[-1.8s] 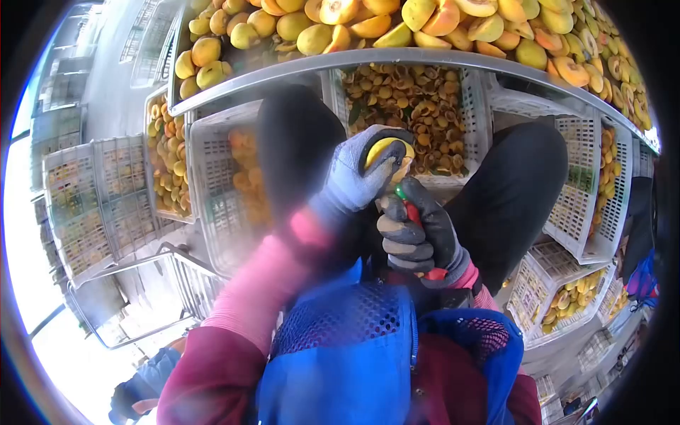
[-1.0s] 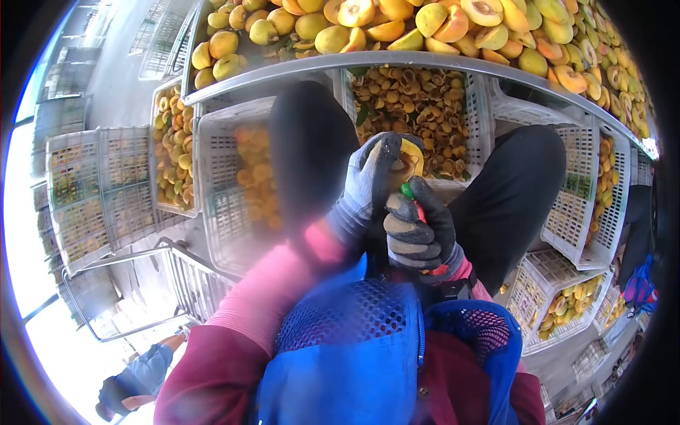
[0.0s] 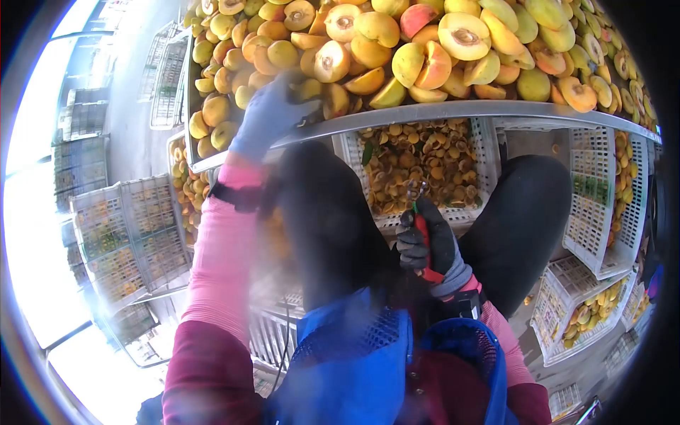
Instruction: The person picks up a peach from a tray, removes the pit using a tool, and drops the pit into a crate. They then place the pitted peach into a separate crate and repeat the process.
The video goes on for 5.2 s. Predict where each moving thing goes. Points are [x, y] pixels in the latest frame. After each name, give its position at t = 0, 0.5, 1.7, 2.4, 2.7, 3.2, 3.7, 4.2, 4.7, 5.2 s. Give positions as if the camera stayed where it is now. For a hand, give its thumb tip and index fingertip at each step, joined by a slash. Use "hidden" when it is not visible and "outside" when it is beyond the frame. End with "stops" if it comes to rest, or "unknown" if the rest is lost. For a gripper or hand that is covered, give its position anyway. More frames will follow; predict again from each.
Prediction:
red and green pitting tool: [419, 220] [397, 206] [395, 276] [390, 275] [404, 277] [414, 235] [414, 213] [414, 215] [388, 218] [427, 211]
yellow peach half: [308, 91] [355, 181] [398, 222] [389, 229] [385, 225] hidden hidden hidden hidden hidden
yellow peach half: [291, 86] [291, 86] [291, 86] [291, 86] [291, 86] [291, 86] [297, 98] [310, 120] [374, 196] [391, 202]
left hand: [316, 103]/[298, 79] [359, 191]/[352, 173] [388, 203]/[397, 191] [380, 207]/[391, 216] [370, 201]/[390, 209] [235, 171]/[222, 167] [303, 111]/[284, 75] [314, 141]/[310, 101] [373, 210]/[363, 165] [386, 211]/[380, 185]
right hand: [423, 200]/[409, 221] [391, 207]/[377, 214] [397, 250]/[384, 271] [395, 249]/[381, 286] [409, 250]/[402, 290] [422, 214]/[403, 237] [424, 193]/[406, 215] [423, 189]/[401, 212] [379, 226]/[375, 222] [403, 216]/[407, 207]

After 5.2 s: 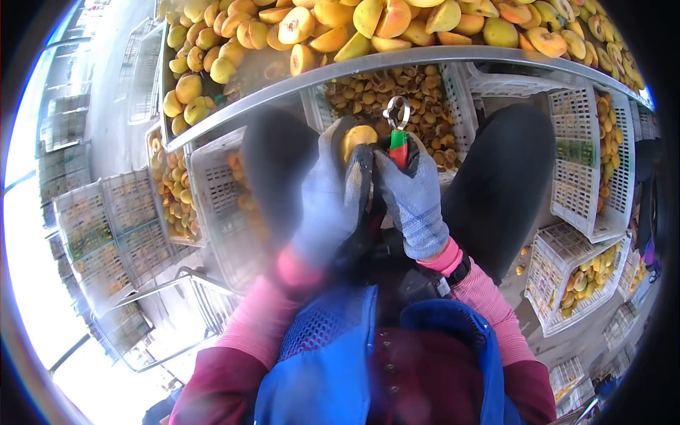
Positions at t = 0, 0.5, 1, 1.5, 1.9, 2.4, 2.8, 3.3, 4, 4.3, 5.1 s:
red and green pitting tool: [398, 151] [373, 185] [372, 189] [378, 216] [389, 212] [386, 192] [390, 170] [383, 119] [371, 181] [376, 185] [378, 180]
yellow peach half: [359, 142] [347, 157] [354, 160] [365, 158] [380, 169] [205, 157] hidden hidden hidden hidden hidden
orange-yellow peach half: [303, 60] [303, 60] [303, 60] [303, 60] [303, 60] [303, 60] [296, 53] [343, 110] [359, 156] [365, 162] [367, 154]
left hand: [354, 152]/[347, 127] [350, 163]/[337, 132] [325, 149]/[345, 135] [364, 149]/[367, 130] [368, 150]/[391, 146] [213, 147]/[196, 140] [304, 59]/[285, 49] [322, 92]/[346, 91] [345, 148]/[343, 125] [353, 155]/[360, 126] [350, 134]/[360, 130]
right hand: [373, 157]/[378, 149] [358, 203]/[368, 177] [365, 201]/[370, 182] [376, 188]/[358, 213] [393, 186]/[394, 225] [389, 170]/[379, 198] [394, 148]/[378, 173] [365, 122]/[360, 117] [364, 192]/[367, 172] [369, 199]/[371, 181] [374, 195]/[375, 171]

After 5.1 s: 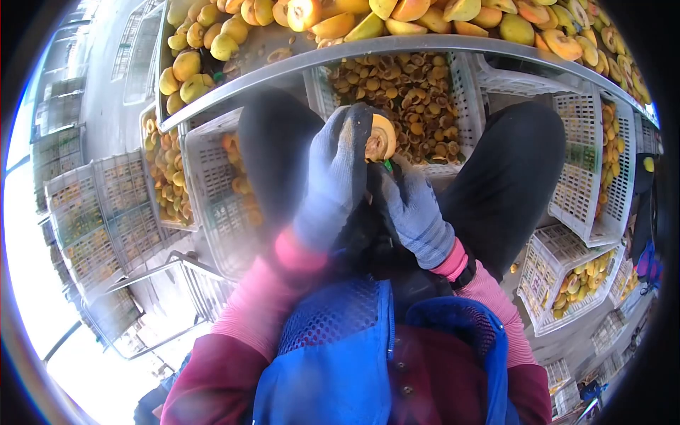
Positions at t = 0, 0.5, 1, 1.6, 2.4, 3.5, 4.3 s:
red and green pitting tool: [388, 167] [397, 189] [396, 173] [397, 153] [410, 141] [390, 157] [394, 197]
orange-yellow peach half: [379, 138] [391, 143] [215, 150] hidden hidden hidden hidden
orange peach half: [302, 12] [302, 12] [302, 12] [302, 12] outside [370, 124] [379, 138]
left hand: [362, 115]/[372, 112] [379, 120]/[385, 116] [205, 140]/[204, 129] [314, 38]/[298, 24] [330, 4]/outside [340, 116]/[357, 112] [380, 126]/[385, 112]
right hand: [383, 182]/[385, 157] [401, 158]/[401, 204] [402, 150]/[394, 174] [406, 135]/[391, 154] [420, 121]/[400, 140] [386, 173]/[397, 145] [401, 169]/[379, 201]

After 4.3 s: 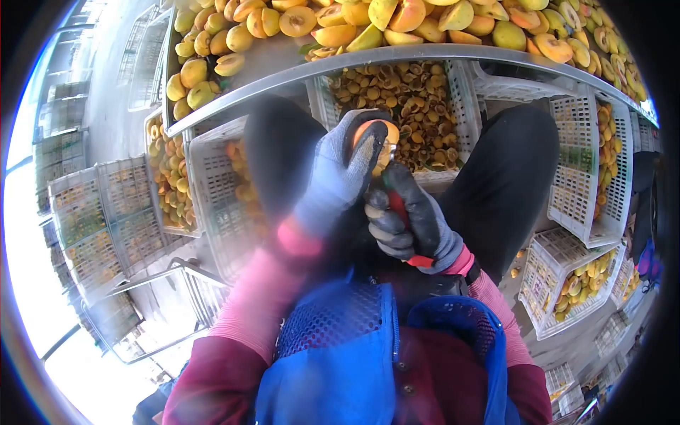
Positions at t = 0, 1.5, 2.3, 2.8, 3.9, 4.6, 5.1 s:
red and green pitting tool: [393, 197] [367, 141] [376, 176] [418, 183] [369, 141] [390, 196] [399, 183]
yellow peach half: hidden [294, 70] [378, 140] [362, 151] hidden hidden hidden
yellow peach half: [240, 38] [240, 38] [240, 38] [240, 38] [354, 104] [389, 140] [251, 149]
left hand: [379, 130]/[384, 118] [292, 63]/[279, 49] [364, 127]/[376, 116] [373, 151]/[360, 123] [343, 122]/[334, 90] [372, 128]/[367, 106] [231, 145]/[233, 129]
right hand: [400, 171]/[379, 201] [374, 127]/[357, 131] [379, 172]/[365, 176] [421, 154]/[423, 198] [358, 152]/[360, 132] [400, 164]/[383, 209] [405, 158]/[394, 186]

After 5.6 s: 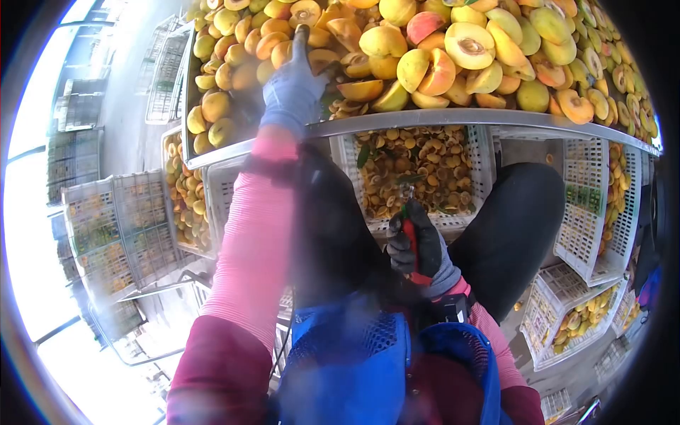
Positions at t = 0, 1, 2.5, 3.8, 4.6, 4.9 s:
red and green pitting tool: [408, 223] [398, 237] [396, 282] [430, 293] [452, 235] [446, 230]
red-blushed peach half: [321, 61] [386, 204] [389, 243] [388, 250] [380, 253] [377, 254]
left hand: [330, 73]/[305, 35] [369, 204]/[372, 183] [383, 237]/[395, 225] [363, 204]/[374, 213] [409, 284]/[413, 259] [403, 254]/[404, 227]
right hand: [415, 203]/[400, 228] [390, 248]/[393, 223] [400, 257]/[392, 291] [434, 264]/[420, 302] [464, 212]/[447, 232] [457, 206]/[439, 222]

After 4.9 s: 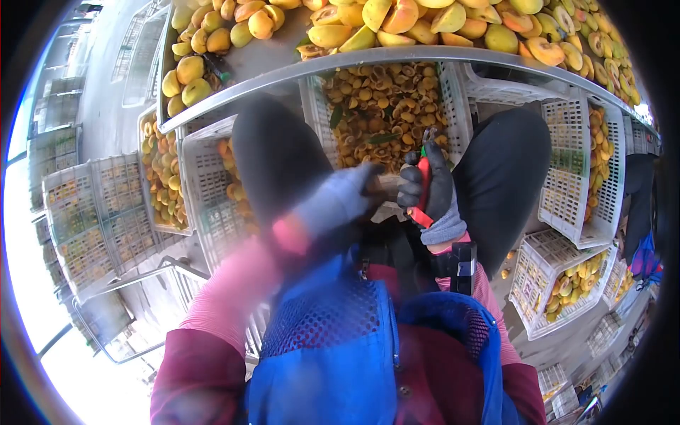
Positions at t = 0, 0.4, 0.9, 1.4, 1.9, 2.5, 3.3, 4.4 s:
red and green pitting tool: [423, 167] [397, 168] [389, 165] [394, 149] [389, 142] [373, 162] [383, 192] [398, 148]
orange peach half: [266, 21] [266, 21] [266, 21] [290, 62] [352, 143] [356, 137] [373, 146] [202, 145]
left hand: [379, 198]/[378, 171] [312, 127]/[322, 98] [247, 49]/[232, 45] [290, 66]/[284, 39] [348, 131]/[345, 91] [330, 122]/[349, 122] [366, 133]/[371, 127] [199, 122]/[192, 119]
right hand: [432, 143]/[414, 157] [383, 177]/[376, 152] [389, 147]/[374, 159] [396, 127]/[377, 133] [371, 150]/[374, 117] [366, 174]/[375, 161] [389, 164]/[375, 201] [380, 152]/[386, 130]

